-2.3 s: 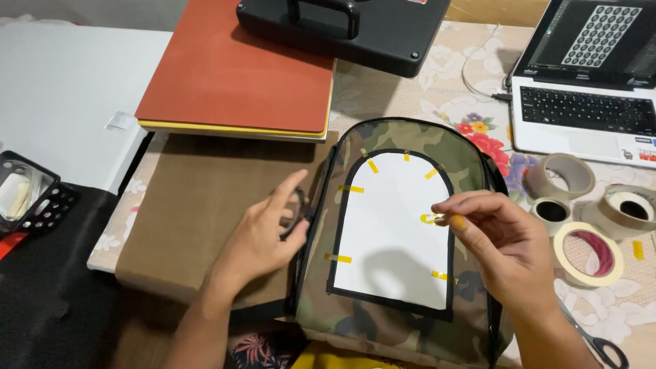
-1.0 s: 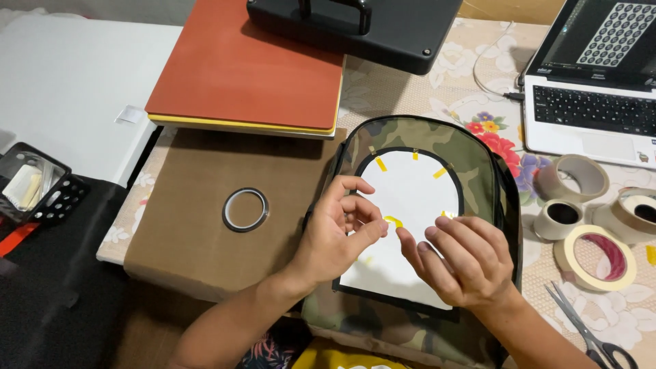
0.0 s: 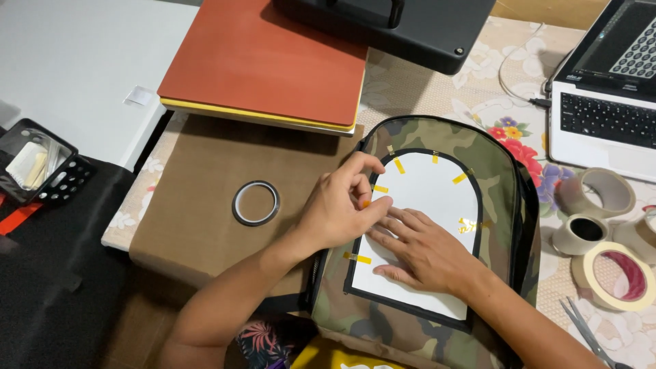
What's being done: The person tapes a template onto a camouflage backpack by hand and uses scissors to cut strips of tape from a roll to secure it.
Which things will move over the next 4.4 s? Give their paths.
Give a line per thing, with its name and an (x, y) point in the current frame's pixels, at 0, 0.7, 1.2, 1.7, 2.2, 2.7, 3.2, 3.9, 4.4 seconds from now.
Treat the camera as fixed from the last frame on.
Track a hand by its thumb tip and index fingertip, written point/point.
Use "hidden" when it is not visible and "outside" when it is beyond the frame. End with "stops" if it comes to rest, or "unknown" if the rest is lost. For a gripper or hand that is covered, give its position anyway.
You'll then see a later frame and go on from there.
yellow tape strip: (367, 205) (386, 208) (374, 204) (384, 215) (380, 221) (380, 220) (377, 218) (371, 220) (370, 220)
left hand: (386, 202)/(382, 174) (400, 186)/(399, 159) (398, 191)/(393, 163) (400, 195)/(399, 169) (394, 212)/(392, 184) (386, 216)/(391, 184) (380, 217)/(384, 186) (362, 215)/(368, 188) (359, 214)/(361, 187)
right hand: (376, 272)/(365, 232) (368, 270)/(358, 225) (371, 274)/(361, 224) (378, 261)/(374, 228) (394, 236)/(392, 210) (395, 232)/(386, 212) (386, 228)/(384, 215) (386, 226)/(382, 208) (383, 224)/(380, 211)

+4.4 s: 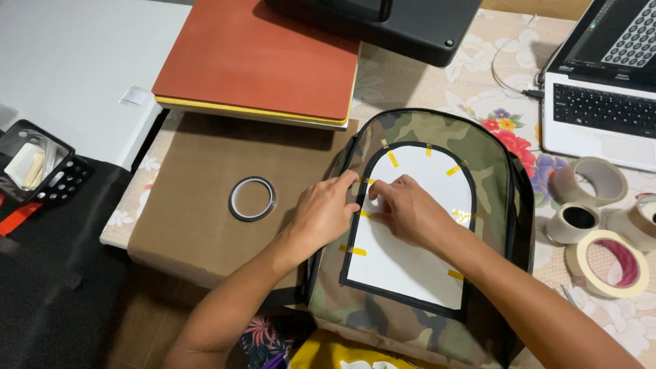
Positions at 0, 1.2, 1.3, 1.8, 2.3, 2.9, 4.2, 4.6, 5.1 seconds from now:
left hand: (353, 208)/(355, 181) (347, 228)/(355, 216) (344, 233)/(352, 218) (341, 233)/(350, 211) (340, 268)/(355, 240) (347, 254)/(342, 252) (339, 227)/(351, 208) (339, 229)/(340, 204) (343, 227)/(358, 210)
right hand: (378, 218)/(374, 204) (388, 228)/(375, 224) (389, 229)/(375, 223) (390, 230)/(374, 224) (394, 245)/(354, 247) (394, 240)/(355, 252) (392, 244)/(354, 254) (393, 243)/(354, 254) (392, 239)/(360, 245)

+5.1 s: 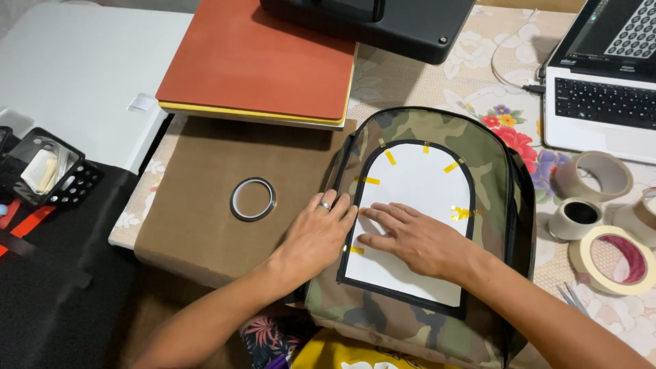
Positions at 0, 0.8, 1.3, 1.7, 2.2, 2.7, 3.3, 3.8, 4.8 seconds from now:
thin dark amber tape roll: (253, 199) (253, 199) (253, 199) (253, 199) (342, 200) (441, 233) (445, 230) (449, 222) (411, 208)
left hand: (341, 226)/(355, 209) (339, 224)/(346, 207) (322, 201)/(338, 187) (269, 235)/(268, 206) (337, 237)/(339, 227) (414, 279)/(408, 280) (442, 281)/(454, 262) (450, 275)/(458, 253) (425, 245)/(432, 225)
right hand: (389, 236)/(358, 243) (402, 227)/(381, 231) (414, 219)/(386, 214) (499, 251)/(482, 227) (460, 298)/(474, 249) (422, 286)/(496, 208) (441, 274)/(495, 233) (460, 262)/(496, 254) (475, 250)/(485, 254)

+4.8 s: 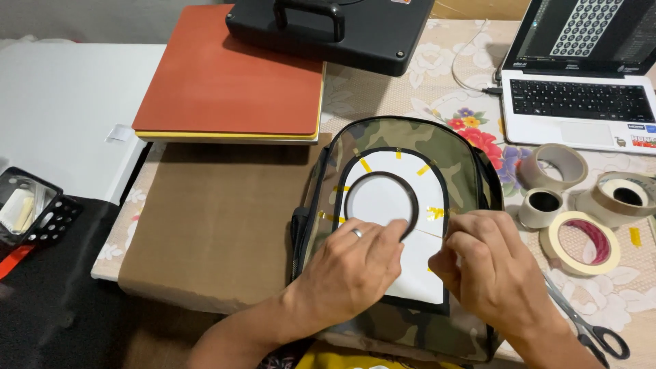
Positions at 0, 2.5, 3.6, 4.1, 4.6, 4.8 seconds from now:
thin dark amber tape roll: (381, 208) (389, 210) (410, 218) (381, 201) (365, 199) (385, 211)
black-handled scissors: (580, 323) (548, 267) (484, 237) (550, 268) (561, 311) (561, 311)
yellow tape strip: hidden (390, 217) (411, 233) (387, 214) (387, 206) (408, 219)
left hand: (400, 243)/(403, 223) (386, 236)/(407, 205) (404, 249)/(432, 223) (378, 233)/(403, 199) (368, 227)/(397, 186) (383, 241)/(418, 201)
right hand: (445, 242)/(453, 245) (567, 318)/(591, 279) (500, 274)/(499, 248) (566, 318)/(578, 287) unknown

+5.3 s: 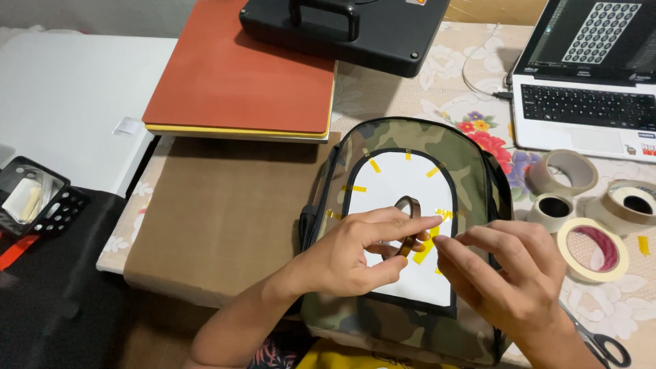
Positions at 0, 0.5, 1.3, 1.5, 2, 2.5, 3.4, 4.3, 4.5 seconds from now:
thin dark amber tape roll: (406, 227) (322, 197) (265, 207) stops
yellow tape strip: (426, 245) (451, 207) (420, 171) (422, 172) (418, 166) (413, 155) (407, 152) stops
left hand: (399, 258)/(440, 220) (336, 228)/(352, 178) (400, 176)/(402, 146) (422, 171)/(423, 139) (422, 157)/(423, 127) (415, 155)/(417, 122) (403, 151)/(413, 123) stops
right hand: (440, 249)/(444, 237) (455, 214)/(458, 214) (418, 204)/(419, 189) (418, 205)/(419, 191) (422, 182)/(421, 169) (424, 191)/(429, 176) (402, 194)/(405, 169) stops

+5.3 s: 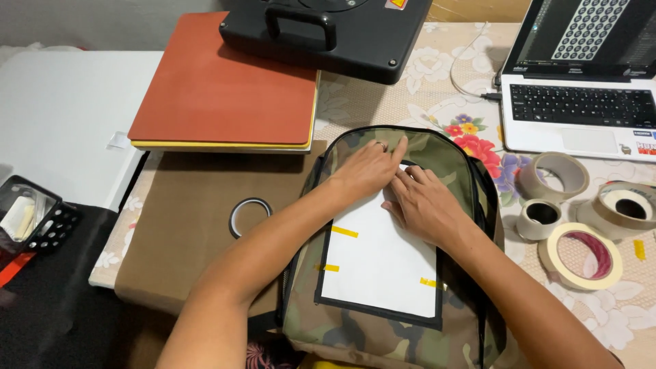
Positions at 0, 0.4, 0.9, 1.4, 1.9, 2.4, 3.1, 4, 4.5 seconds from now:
left hand: (386, 165)/(404, 138) (384, 160)/(398, 130) (345, 153)/(371, 123) (287, 212)/(296, 194) (317, 249)/(328, 229) (317, 257)/(319, 233) (315, 249)/(314, 225) (315, 271)/(326, 253) (329, 297)/(323, 268)
right hand: (388, 205)/(393, 185) (387, 204)/(391, 184) (393, 185)/(397, 167) (424, 191)/(426, 163) (343, 272)/(341, 242) (326, 276)/(339, 241) (326, 276)/(335, 239) (340, 284)/(335, 242) (376, 305)/(368, 272)

